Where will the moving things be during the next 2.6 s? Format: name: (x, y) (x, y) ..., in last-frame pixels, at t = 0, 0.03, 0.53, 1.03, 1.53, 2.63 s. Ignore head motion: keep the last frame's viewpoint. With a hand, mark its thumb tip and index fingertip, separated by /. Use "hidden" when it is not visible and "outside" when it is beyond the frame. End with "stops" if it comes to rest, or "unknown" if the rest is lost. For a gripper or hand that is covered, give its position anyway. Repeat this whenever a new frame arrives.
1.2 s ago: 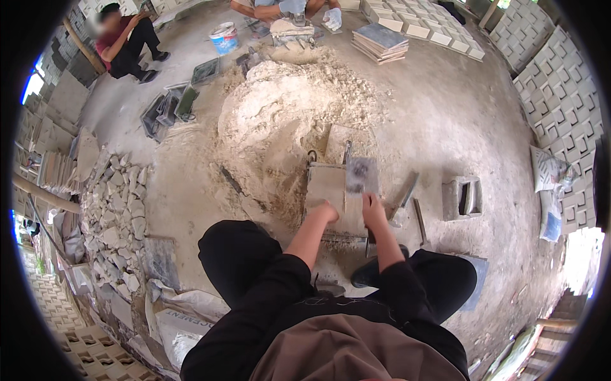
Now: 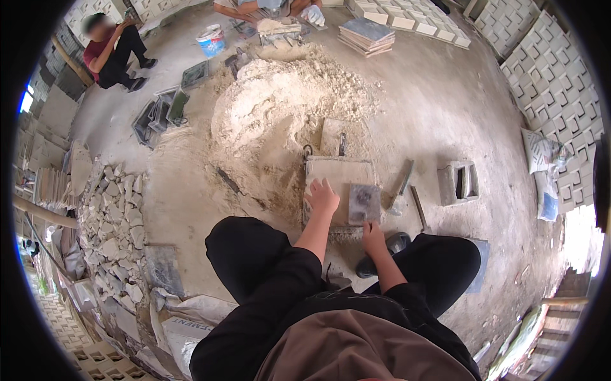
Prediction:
rectangular metal trowel: (364, 205) (363, 208) (361, 180) (361, 160) (317, 205) (350, 186)
left hand: (332, 192)/(324, 180) (334, 192)/(325, 180) (341, 197)/(334, 183) (336, 192)/(330, 180) (332, 197)/(326, 180) (368, 180)/(367, 164)
right hand: (364, 219)/(369, 218) (363, 222)/(368, 221) (361, 197)/(367, 198) (365, 182)/(368, 186) (331, 233)/(336, 234) (361, 220)/(364, 225)

